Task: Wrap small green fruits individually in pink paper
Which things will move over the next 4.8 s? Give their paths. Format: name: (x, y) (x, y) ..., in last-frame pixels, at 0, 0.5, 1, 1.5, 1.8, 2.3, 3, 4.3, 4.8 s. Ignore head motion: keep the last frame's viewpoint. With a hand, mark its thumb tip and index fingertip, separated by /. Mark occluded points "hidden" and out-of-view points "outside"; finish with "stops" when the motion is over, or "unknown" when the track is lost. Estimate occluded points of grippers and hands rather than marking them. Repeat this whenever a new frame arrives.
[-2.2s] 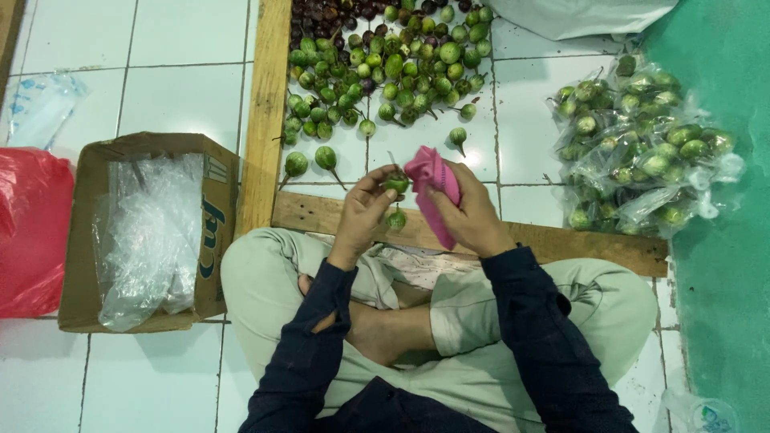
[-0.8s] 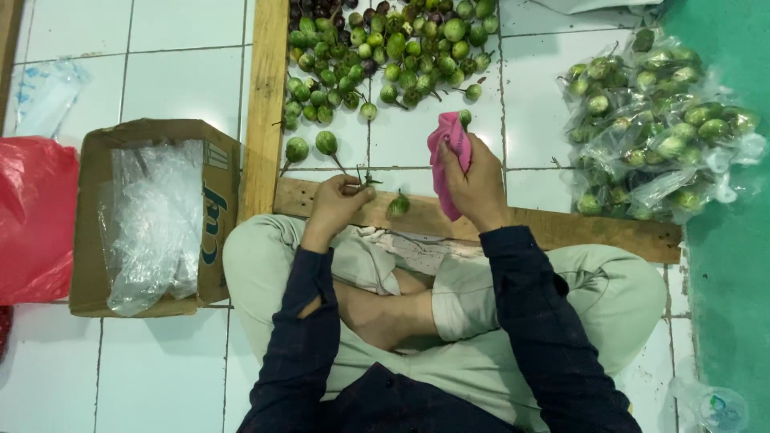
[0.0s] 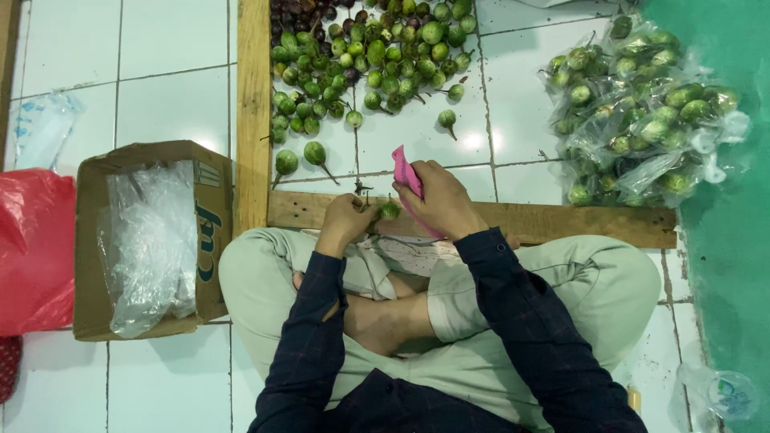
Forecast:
pink cloth: (407, 178) (429, 159) (447, 144) (439, 177) (439, 165) (440, 137) (419, 121) (400, 213) (391, 219)
small round green eggplant: (390, 85) (390, 85) (390, 85) (390, 85) (390, 85) (388, 80) (395, 129) hidden hidden
left hand: (374, 208)/(360, 206) (376, 193)/(359, 186) (408, 191)/(400, 175) (415, 140)/(414, 122) (401, 143)/(392, 141) (387, 85)/(381, 82) (398, 145)/(395, 121) (407, 216)/(397, 191) (387, 204)/(394, 199)
right hand: (400, 192)/(409, 180) (419, 170)/(429, 159) (434, 151)/(445, 142) (434, 178)/(444, 183) (435, 174)/(445, 178) (434, 138)/(440, 142) (411, 121)/(408, 107) (389, 204)/(394, 206) (365, 223)/(391, 202)

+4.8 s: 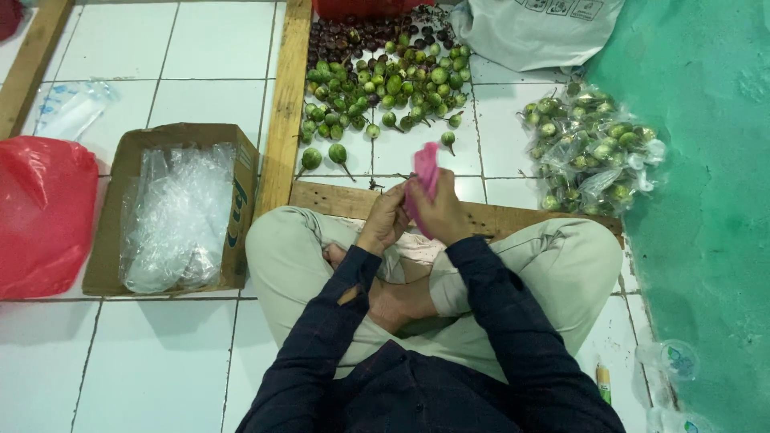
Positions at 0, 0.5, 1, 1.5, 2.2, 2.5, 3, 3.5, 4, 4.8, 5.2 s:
pink cloth: (422, 183) (432, 195) (423, 199) (427, 170) (414, 148) (418, 149) (429, 143) (431, 140) (440, 132) (428, 141) (401, 152)
small round green eggplant: hidden (410, 192) hidden hidden (400, 146) (397, 139) (416, 152) (420, 143) (418, 147) (416, 142) (386, 135)
left hand: (407, 187)/(413, 184) (399, 192)/(407, 190) (406, 198)/(413, 193) (413, 172)/(407, 158) (398, 146)/(399, 139) (392, 141)/(398, 135) (414, 155)/(424, 158) (424, 159)/(422, 132) (425, 157)/(420, 135) (417, 142)/(420, 142) (377, 132)/(389, 133)
right hand: (405, 181)/(421, 174) (441, 161)/(424, 176) (418, 178)/(417, 186) (413, 184)/(421, 176) (408, 168)/(410, 160) (408, 155)/(409, 163) (425, 147)/(424, 140) (423, 140)/(421, 135) (435, 119)/(426, 127) (421, 144)/(424, 147) (403, 165)/(403, 153)

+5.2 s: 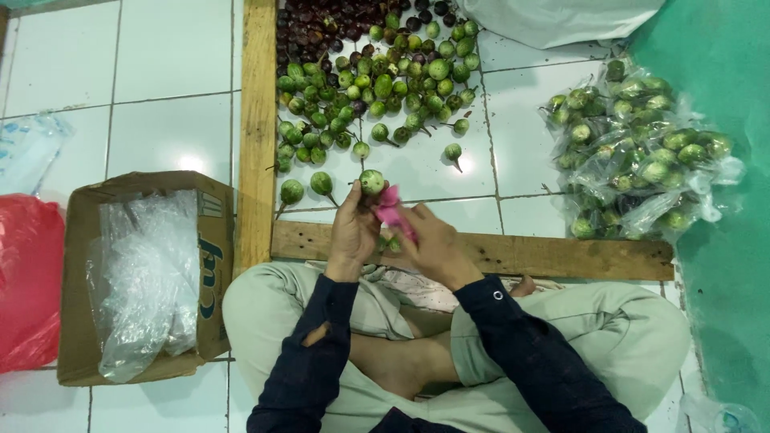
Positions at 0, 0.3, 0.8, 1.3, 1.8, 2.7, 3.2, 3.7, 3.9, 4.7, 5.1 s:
pink cloth: (391, 212) (408, 194) (437, 196) (413, 201) (408, 198) (417, 209) (431, 211) (420, 241) (431, 204) (409, 200) (438, 193)
small round green eggplant: (372, 183) (398, 190) (418, 204) hidden hidden (397, 186) (414, 208) (402, 196) (405, 192) (415, 202) (421, 208)
left hand: (360, 182)/(376, 179) (395, 198)/(406, 197) (419, 215)/(416, 186) (404, 207)/(399, 188) (409, 202)/(412, 191) (390, 191)/(393, 173) (409, 214)/(412, 190) (405, 199)/(396, 182) (409, 198)/(397, 182) (405, 201)/(407, 194) (412, 200)/(423, 192)
right hand: (394, 231)/(394, 211) (394, 214)/(406, 173) (430, 185)/(428, 176) (404, 217)/(416, 206) (401, 208)/(406, 175) (417, 195)/(411, 194) (414, 189)/(421, 200) (404, 219)/(411, 232) (423, 195)/(432, 175) (406, 209)/(414, 178) (451, 173)/(433, 185)

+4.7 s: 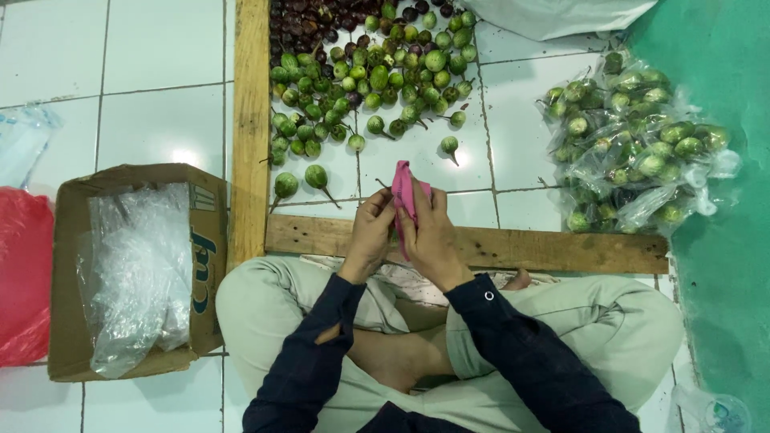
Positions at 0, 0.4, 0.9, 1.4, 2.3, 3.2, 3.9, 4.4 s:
pink cloth: (405, 198) (435, 190) (433, 209) (467, 174) (459, 180) (429, 217) (433, 205) (409, 204)
small round green eggplant: (412, 200) (418, 206) (414, 220) (419, 217) (415, 205) (420, 202) (414, 198) hidden
left hand: (401, 198)/(403, 191) (408, 198)/(419, 189) (409, 202)/(417, 219) (413, 203)/(423, 205) (425, 209)/(419, 190) (417, 210)/(426, 182) (416, 211)/(414, 181) (398, 203)/(406, 199)
right hand: (402, 207)/(410, 176) (447, 171)/(429, 183) (412, 205)/(417, 203) (479, 151)/(472, 174) (456, 169)/(453, 189) (426, 182)/(407, 181) (420, 189)/(435, 204) (398, 207)/(410, 197)

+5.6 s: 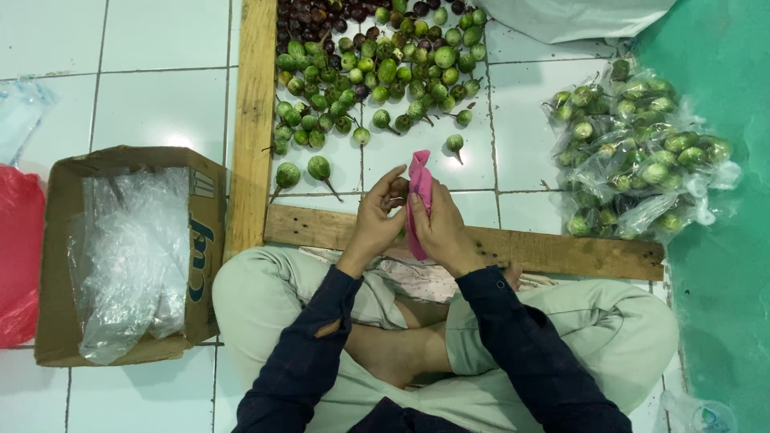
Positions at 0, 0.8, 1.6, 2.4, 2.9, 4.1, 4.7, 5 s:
pink cloth: (419, 196) (436, 208) (450, 188) (420, 186) (426, 204) (404, 201) (410, 189) (422, 193)
small round green eggplant: hidden (420, 204) (410, 184) (414, 189) (416, 193) (395, 180) (397, 179) (410, 189)
left hand: (414, 202)/(404, 166) (428, 218)/(419, 181) (408, 192)/(402, 172) (408, 202)/(404, 184) (417, 206)/(414, 185) (389, 184)/(395, 184) (397, 187)/(400, 169) (410, 201)/(407, 163)
right hand: (412, 194)/(415, 183) (420, 186)/(416, 186) (431, 187)/(437, 187) (407, 202)/(414, 196) (418, 179)/(409, 194) (397, 199)/(400, 198) (408, 178)/(407, 188) (418, 178)/(412, 183)

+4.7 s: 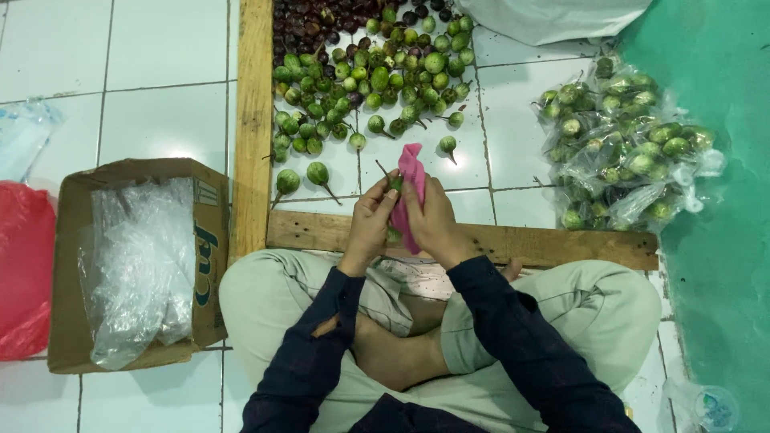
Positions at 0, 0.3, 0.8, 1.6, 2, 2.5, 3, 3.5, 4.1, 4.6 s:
pink cloth: (409, 192) (421, 196) (409, 186) (422, 202) (420, 204) (431, 195) (431, 194) (426, 209) (419, 183) (439, 209)
small round green eggplant: (396, 184) (409, 193) (409, 195) (410, 198) (411, 198) (411, 198) (408, 199) (415, 198) (402, 209) (391, 218)
left hand: (396, 192)/(398, 174) (409, 204)/(405, 168) (398, 201)/(399, 184) (415, 212)/(412, 188) (414, 214)/(412, 187) (416, 209)/(411, 185) (415, 214)/(409, 193) (410, 205)/(407, 192) (416, 209)/(415, 194) (392, 217)/(390, 209)
right hand: (406, 182)/(406, 192) (416, 181)/(411, 187) (399, 204)/(410, 198) (414, 190)/(407, 183) (407, 194)/(414, 193) (419, 187)/(425, 193) (412, 190)/(425, 195) (425, 180)/(413, 199) (414, 190)/(421, 174) (435, 186)/(438, 206)

